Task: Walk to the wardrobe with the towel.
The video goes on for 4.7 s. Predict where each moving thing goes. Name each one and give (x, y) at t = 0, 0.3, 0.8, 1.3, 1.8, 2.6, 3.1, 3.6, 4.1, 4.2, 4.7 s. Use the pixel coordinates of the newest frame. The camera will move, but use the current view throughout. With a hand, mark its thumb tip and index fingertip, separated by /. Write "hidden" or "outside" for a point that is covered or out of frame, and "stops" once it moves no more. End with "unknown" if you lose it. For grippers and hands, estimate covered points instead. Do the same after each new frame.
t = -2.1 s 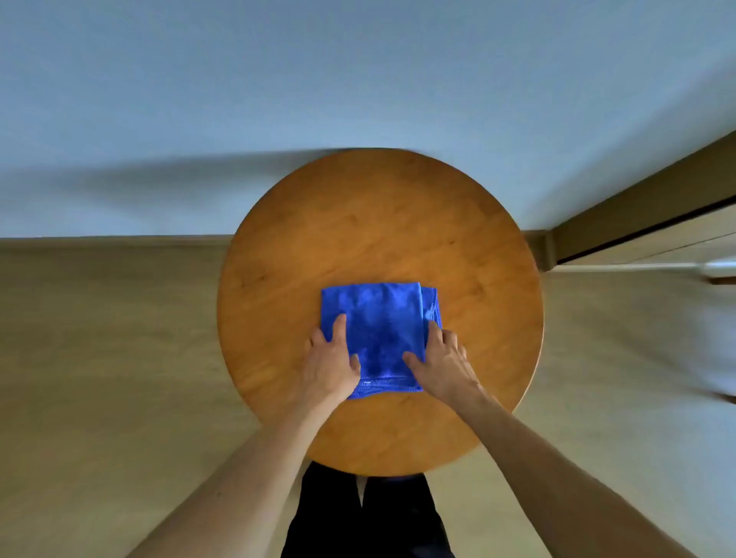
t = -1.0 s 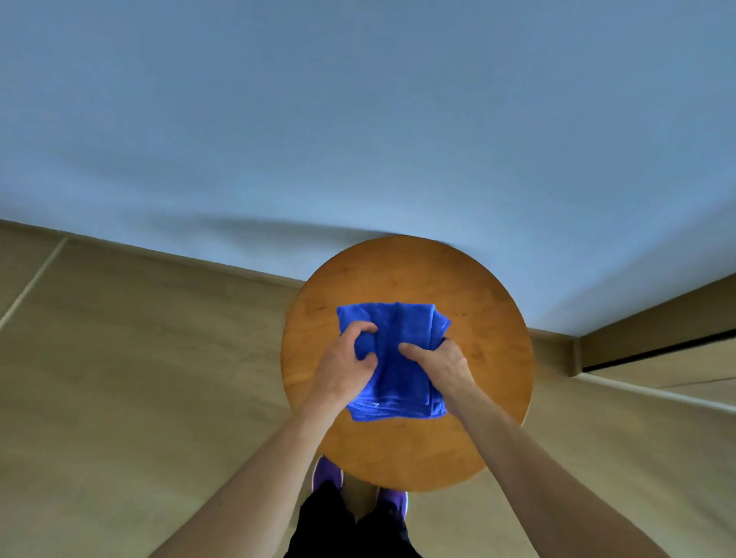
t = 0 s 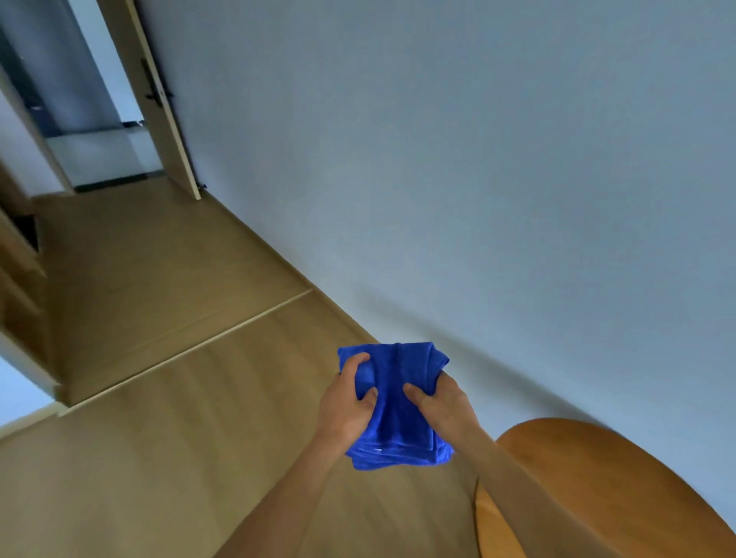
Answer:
blue towel: (394, 404) (308, 379) (253, 337) (240, 286) (203, 257) (171, 213) (167, 187) (125, 174) (94, 161) (94, 158) (90, 144)
left hand: (366, 388)/(364, 356) (281, 368)/(265, 332) (226, 323)/(192, 313) (219, 277)/(201, 282) (179, 248)/(167, 254) (151, 204)/(139, 206) (148, 181)/(135, 181) (105, 168)/(93, 173) (75, 154)/(60, 159) (76, 151)/(60, 156) (74, 139)/(59, 144)
right hand: (405, 383)/(412, 376) (318, 356)/(328, 338) (257, 310)/(273, 294) (243, 264)/(250, 258) (204, 237)/(204, 233) (175, 195)/(173, 193) (169, 173)/(167, 173) (123, 161)/(120, 156) (92, 150)/(92, 148) (92, 146)/(91, 146) (89, 134)/(88, 134)

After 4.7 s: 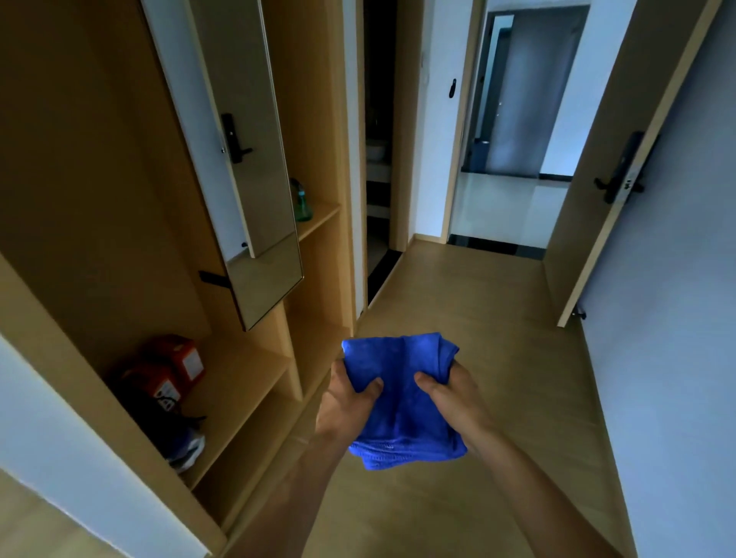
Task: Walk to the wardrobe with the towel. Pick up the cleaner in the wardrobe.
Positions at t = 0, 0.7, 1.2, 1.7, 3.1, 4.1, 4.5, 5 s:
blue towel: (401, 399) (387, 301) (395, 256) (383, 244) (331, 209) (332, 187) (330, 192) (325, 178)
green spray bottle: (301, 204) (301, 204) (301, 204) (301, 204) (301, 204) (301, 202) (307, 205) (312, 188)
left hand: (378, 376)/(351, 364) (371, 284)/(353, 281) (380, 247)/(363, 247) (367, 237)/(354, 239) (318, 210)/(304, 213) (312, 191)/(289, 185) (309, 184)/(296, 186) (309, 164)/(307, 167)
right hand: (417, 372)/(417, 368) (397, 280)/(398, 276) (403, 241)/(401, 237) (388, 229)/(388, 231) (333, 195)/(332, 195) (323, 176)/(324, 175) (323, 180)/(322, 177) (312, 164)/(306, 164)

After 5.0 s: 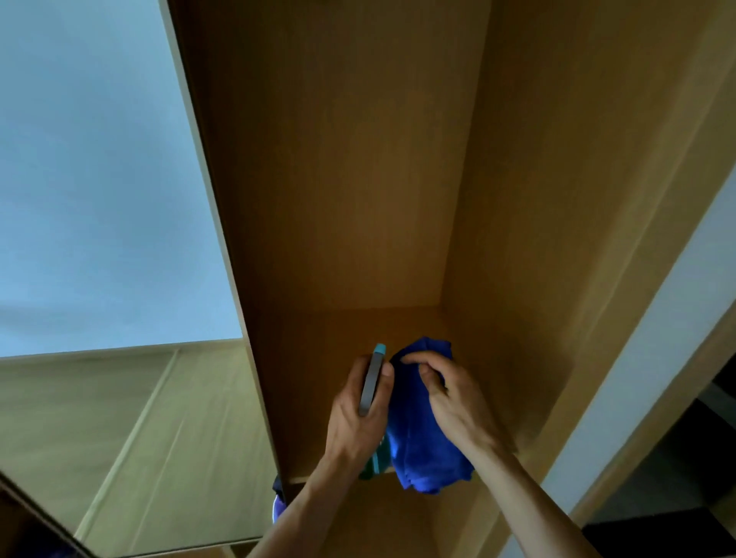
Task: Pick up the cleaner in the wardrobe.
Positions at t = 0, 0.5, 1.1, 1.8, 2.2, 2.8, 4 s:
blue towel: (421, 420) (405, 442) (398, 458) (400, 465) (404, 461) (407, 451) (298, 469)
green spray bottle: (373, 419) (350, 435) (337, 446) (337, 452) (344, 448) (346, 443) (240, 499)
left hand: (391, 367)/(392, 364) (378, 376)/(379, 367) (366, 386)/(365, 387) (367, 391)/(369, 378) (374, 391)/(373, 375) (376, 389)/(374, 375) (253, 438)/(240, 445)
right hand: (421, 363)/(400, 355) (371, 339)/(355, 347) (361, 355)/(349, 357) (362, 352)/(351, 360) (363, 350)/(355, 357) (367, 346)/(359, 351) (281, 396)/(283, 363)

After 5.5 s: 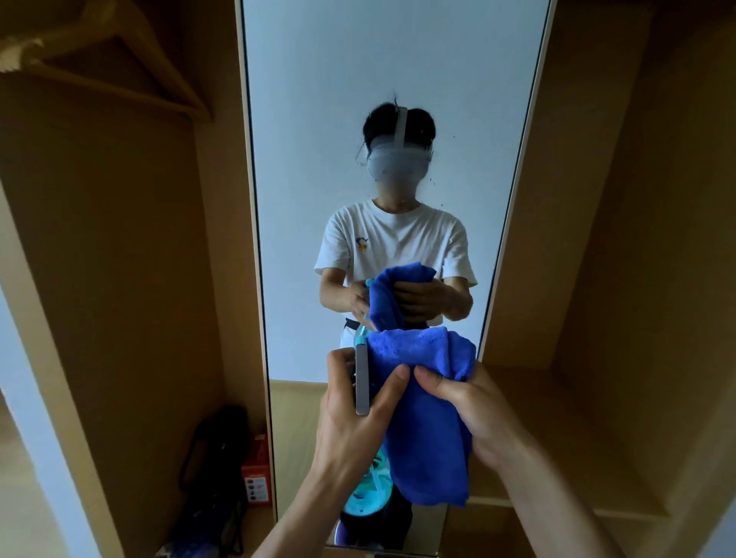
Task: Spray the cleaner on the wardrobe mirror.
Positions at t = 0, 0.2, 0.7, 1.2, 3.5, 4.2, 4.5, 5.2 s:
blue towel: (427, 416) (424, 408) (427, 403) (384, 394) (414, 312) (394, 338) (386, 349) (384, 405)
green spray bottle: (366, 428) (368, 416) (365, 407) (323, 395) (327, 272) (333, 329) (289, 350) (276, 436)
left hand: (405, 370)/(375, 362) (404, 360)/(375, 345) (406, 351)/(384, 337) (356, 323)/(343, 320) (372, 166)/(379, 203) (340, 251)/(355, 269) (295, 262)/(308, 290) (297, 362)/(302, 382)
right hand: (412, 369)/(405, 351) (402, 357)/(406, 335) (409, 360)/(402, 332) (355, 337)/(369, 309) (410, 268)/(435, 268) unknown

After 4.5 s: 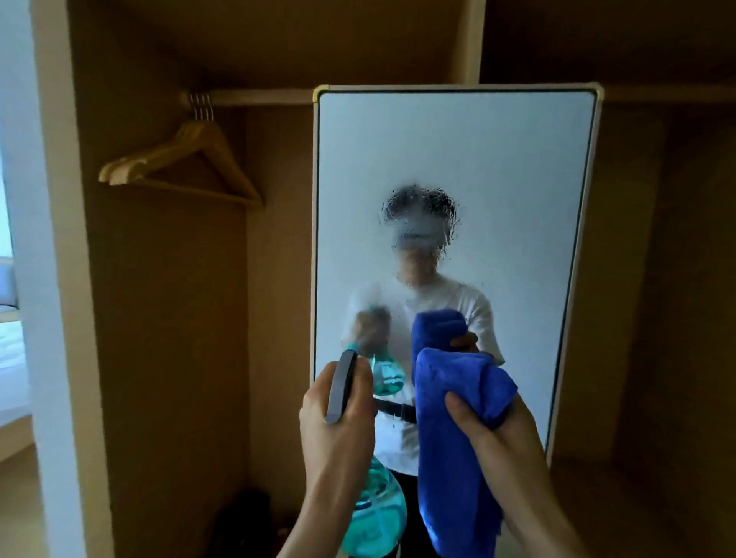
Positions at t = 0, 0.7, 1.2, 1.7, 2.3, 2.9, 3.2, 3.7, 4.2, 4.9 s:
blue towel: (453, 453) (453, 522) outside outside outside outside outside outside outside outside
green spray bottle: (358, 458) outside outside outside outside outside outside outside outside outside
left hand: (362, 360)/(375, 389) (359, 467)/(366, 492) (409, 511)/(418, 535) (497, 503)/(491, 543) (445, 539)/outside outside outside outside outside outside
right hand: (445, 392)/(457, 377) (447, 466)/(459, 467) (472, 516)/(486, 514) (553, 525)/(569, 520) (540, 555)/(547, 557) (451, 550)/(459, 529) outside/(487, 551) outside outside outside

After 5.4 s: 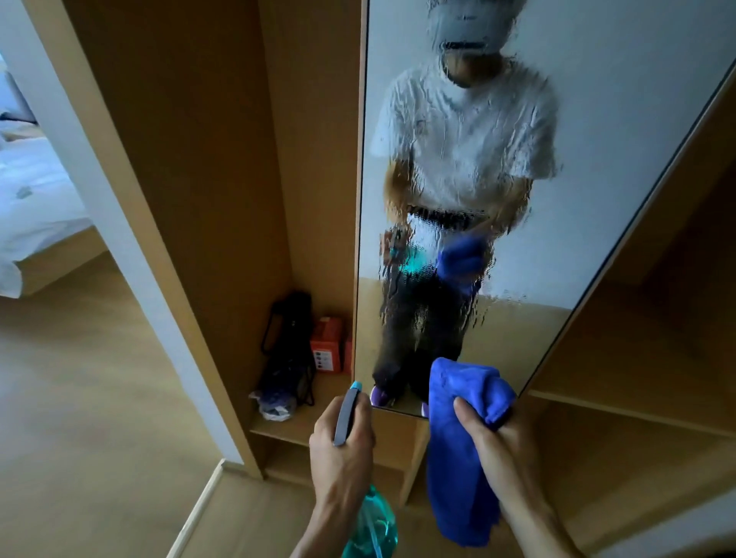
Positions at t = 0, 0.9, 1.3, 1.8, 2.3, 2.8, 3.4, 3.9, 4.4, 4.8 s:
blue towel: (460, 449) (573, 494) (576, 497) (506, 483) (463, 477) (524, 486) (540, 450) (546, 347) (496, 218) (435, 86)
green spray bottle: (358, 471) (486, 495) (491, 507) (419, 508) (386, 511) (459, 522) (474, 463) (465, 368) (397, 246) (347, 151)
left hand: (365, 393)/(372, 415) (511, 420)/(514, 443) (510, 430)/(511, 449) (424, 428)/(421, 438) (384, 435)/(389, 453) (478, 447)/(480, 458) (489, 399)/(486, 412) (479, 303)/(472, 306) (422, 184)/(403, 176) (376, 71)/(355, 76)
right hand: (455, 403)/(459, 403) (574, 441)/(584, 452) (569, 445)/(573, 454) (499, 437)/(501, 447) (457, 435)/(461, 445) (523, 444)/(525, 449) (541, 411)/(549, 402) (543, 296)/(561, 291) (471, 201)/(514, 153) (421, 65)/outside

